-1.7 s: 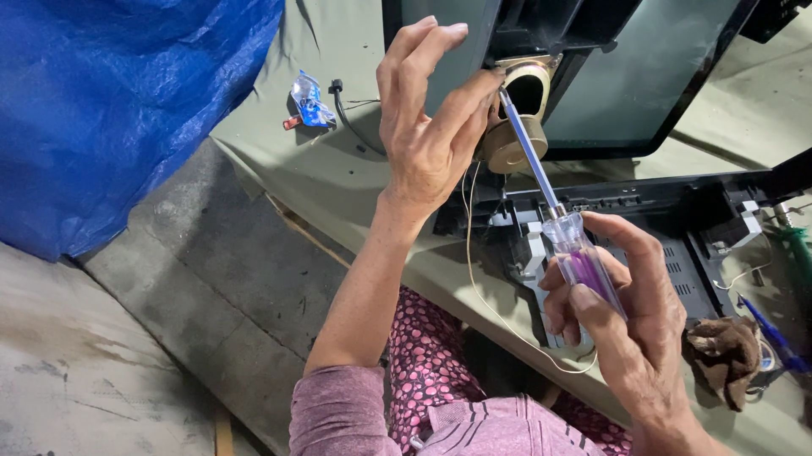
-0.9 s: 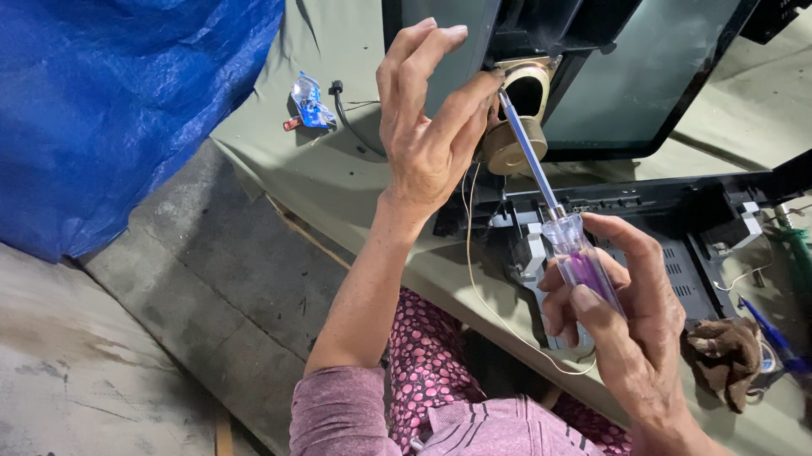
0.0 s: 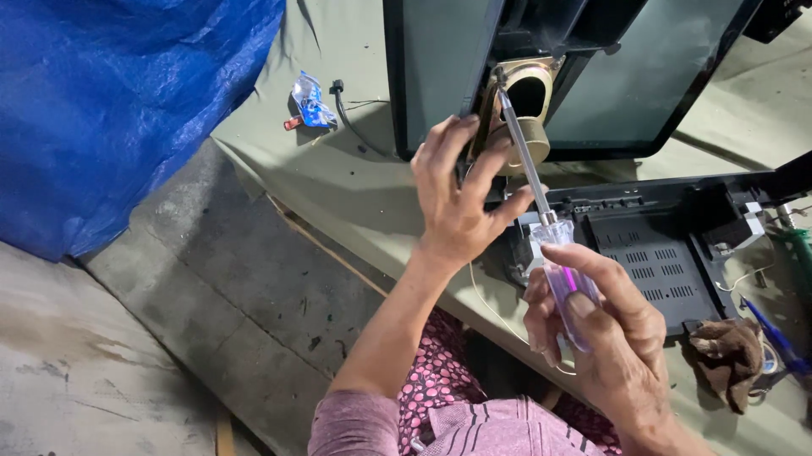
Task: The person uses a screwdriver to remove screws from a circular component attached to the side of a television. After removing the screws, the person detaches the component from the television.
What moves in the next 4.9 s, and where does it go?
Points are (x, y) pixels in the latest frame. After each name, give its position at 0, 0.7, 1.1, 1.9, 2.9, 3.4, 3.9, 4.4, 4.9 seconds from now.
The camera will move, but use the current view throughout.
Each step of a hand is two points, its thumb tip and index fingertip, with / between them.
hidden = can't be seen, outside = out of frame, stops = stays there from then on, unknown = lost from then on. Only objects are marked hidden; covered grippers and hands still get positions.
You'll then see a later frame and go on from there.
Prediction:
screwdriver with clear purple handle: (552, 233) (561, 229) (565, 228) (567, 225) (572, 230) (567, 230) (567, 228) (568, 226) (566, 221)
left hand: (536, 188)/(501, 146) (535, 164)/(506, 120) (539, 169)/(500, 109) (533, 170)/(496, 99) (542, 165)/(498, 93) stops
right hand: (576, 301)/(547, 253) (590, 300)/(562, 252) (594, 298)/(565, 249) (598, 293)/(567, 246) (604, 298)/(570, 256) (596, 298)/(565, 256) (596, 295)/(563, 253) (597, 291)/(564, 249) (578, 313)/(588, 221)

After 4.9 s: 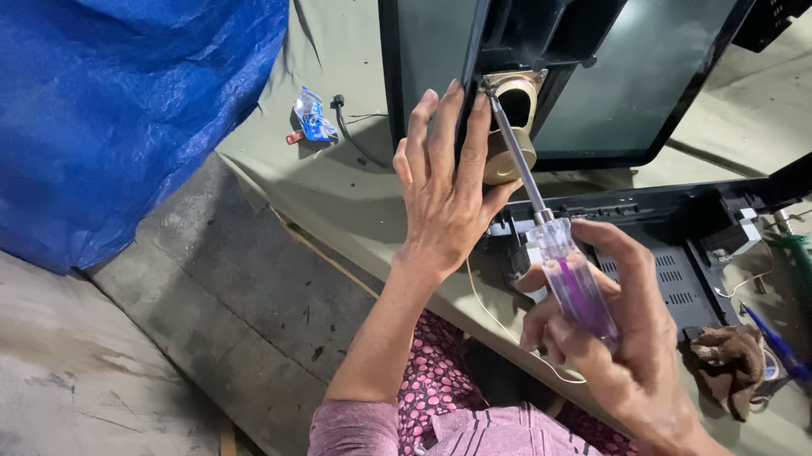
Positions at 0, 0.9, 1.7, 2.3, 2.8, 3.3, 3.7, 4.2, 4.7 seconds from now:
screwdriver with clear purple handle: (549, 231) (557, 233) (543, 237) (529, 246) (545, 232) (556, 220) (569, 216) (570, 226) (569, 236)
left hand: (531, 171)/(483, 103) (520, 173)/(480, 102) (522, 172)/(477, 107) (511, 172)/(479, 106) (512, 166)/(479, 102) (519, 164)/(465, 101) (524, 168)/(465, 99) (528, 170)/(469, 102) (524, 175)/(466, 106)
right hand: (562, 320)/(571, 230) (547, 297)/(550, 278) (534, 337)/(534, 312) (506, 347)/(531, 296) (557, 353)/(572, 322) (542, 334)/(564, 313) (568, 320)/(614, 298) (582, 331)/(603, 305) (577, 317)/(628, 289)

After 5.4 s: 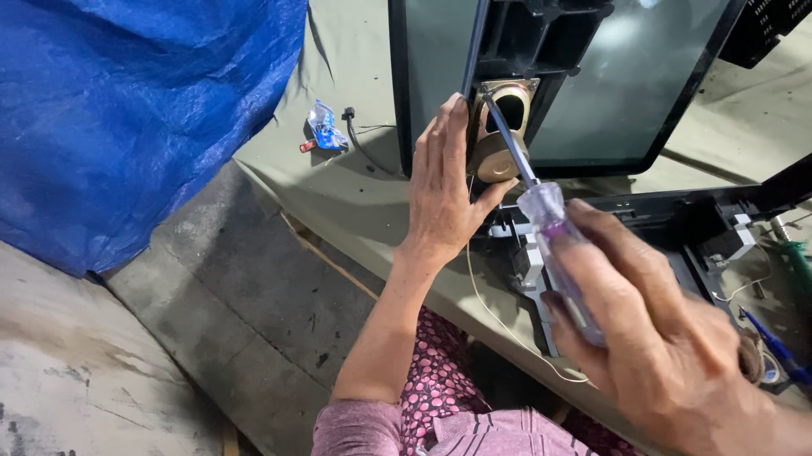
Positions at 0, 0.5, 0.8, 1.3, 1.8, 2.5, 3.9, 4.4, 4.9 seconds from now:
screwdriver with clear purple handle: (544, 210) (557, 209) (560, 207) (558, 206) (579, 193) (570, 200) (576, 188) (594, 174) (591, 182)
right hand: (559, 305)/(562, 235) (579, 306)/(583, 222) (577, 289)/(595, 220) (588, 298)/(591, 236) (606, 273)/(606, 226) (590, 271)/(597, 215) (607, 303)/(615, 210) (639, 236)/(619, 204) (631, 260)/(650, 188)

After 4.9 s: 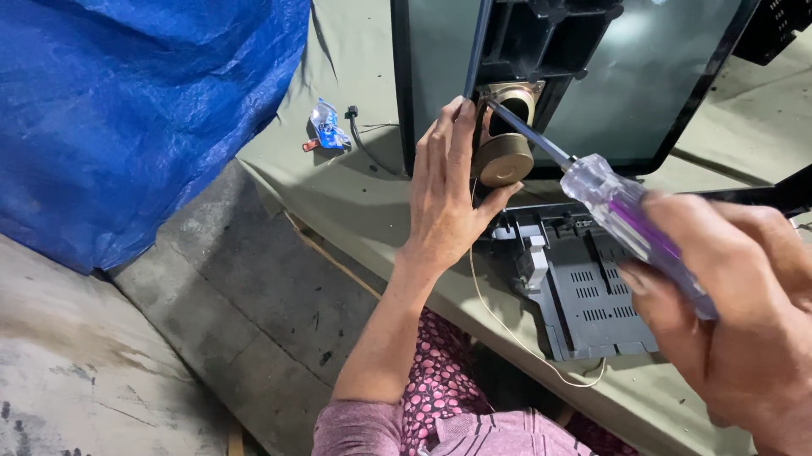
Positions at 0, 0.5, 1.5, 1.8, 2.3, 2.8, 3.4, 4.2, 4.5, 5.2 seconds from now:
screwdriver with clear purple handle: (596, 189) (559, 215) (526, 235) (539, 237) (539, 237) (516, 241) (512, 241) (545, 235) (527, 235) (540, 234)
left hand: (524, 174)/(468, 111) (519, 175)/(467, 112) (511, 175)/(474, 115) (515, 176)/(479, 119) (527, 179)/(483, 123) stops
right hand: (637, 271)/(658, 196) (576, 276)/(591, 242) (578, 293)/(510, 260) (577, 295)/(523, 280) (578, 288)/(520, 285) (550, 284)/(471, 286) (551, 324)/(477, 299) (598, 290)/(525, 297) (576, 294)/(497, 298) (601, 293)/(508, 288)

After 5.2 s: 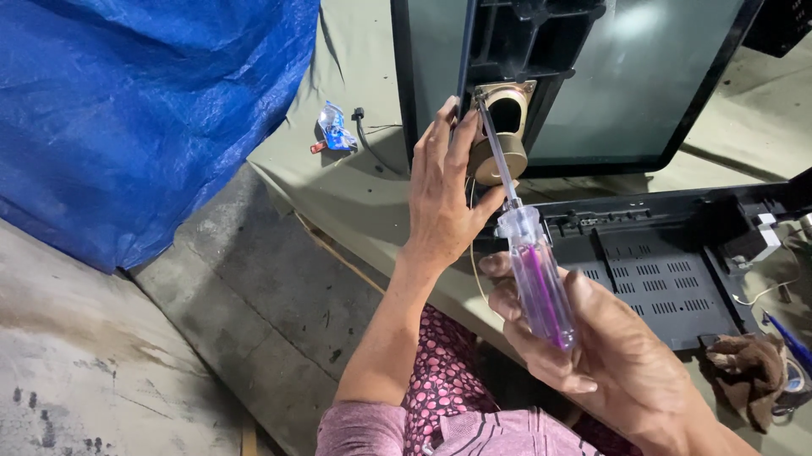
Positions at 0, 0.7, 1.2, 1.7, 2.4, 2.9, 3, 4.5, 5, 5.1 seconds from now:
screwdriver with clear purple handle: (521, 225) (527, 220) (537, 209) (524, 202) (540, 203) (539, 195) (532, 197) (516, 196) (521, 190) (525, 189)
left hand: (507, 175)/(472, 121) (512, 183)/(452, 119) stops
right hand: (577, 281)/(493, 278) (580, 268)/(512, 261) (601, 254)/(559, 224) (600, 304)/(543, 259) (551, 348)/(539, 267) (577, 274)/(548, 233) (559, 288)/(528, 232) (555, 273)/(531, 207) (541, 272)/(535, 215) (566, 268)/(523, 235)

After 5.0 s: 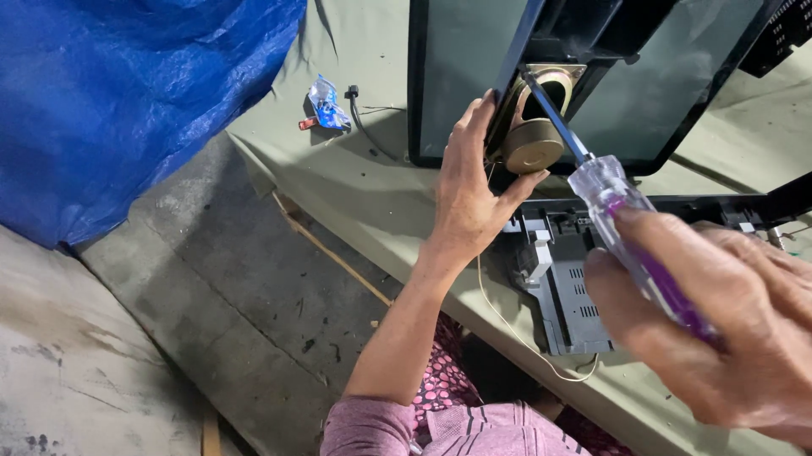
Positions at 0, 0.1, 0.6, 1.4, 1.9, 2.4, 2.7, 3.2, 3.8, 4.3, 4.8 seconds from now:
screwdriver with clear purple handle: (603, 187) (605, 186) (616, 179) (590, 204) (604, 193) (594, 197) (600, 193) (607, 196) (604, 193) (593, 196) (597, 183)
right hand: (612, 279)/(626, 217) (643, 275)/(605, 238) (642, 271)/(628, 205) (616, 284)/(586, 264) (597, 290)/(633, 218) (593, 278)/(632, 218) (601, 282)/(650, 214) (653, 293)/(615, 246) (569, 298)/(657, 223) (605, 270)/(607, 231) (569, 268)/(662, 203)

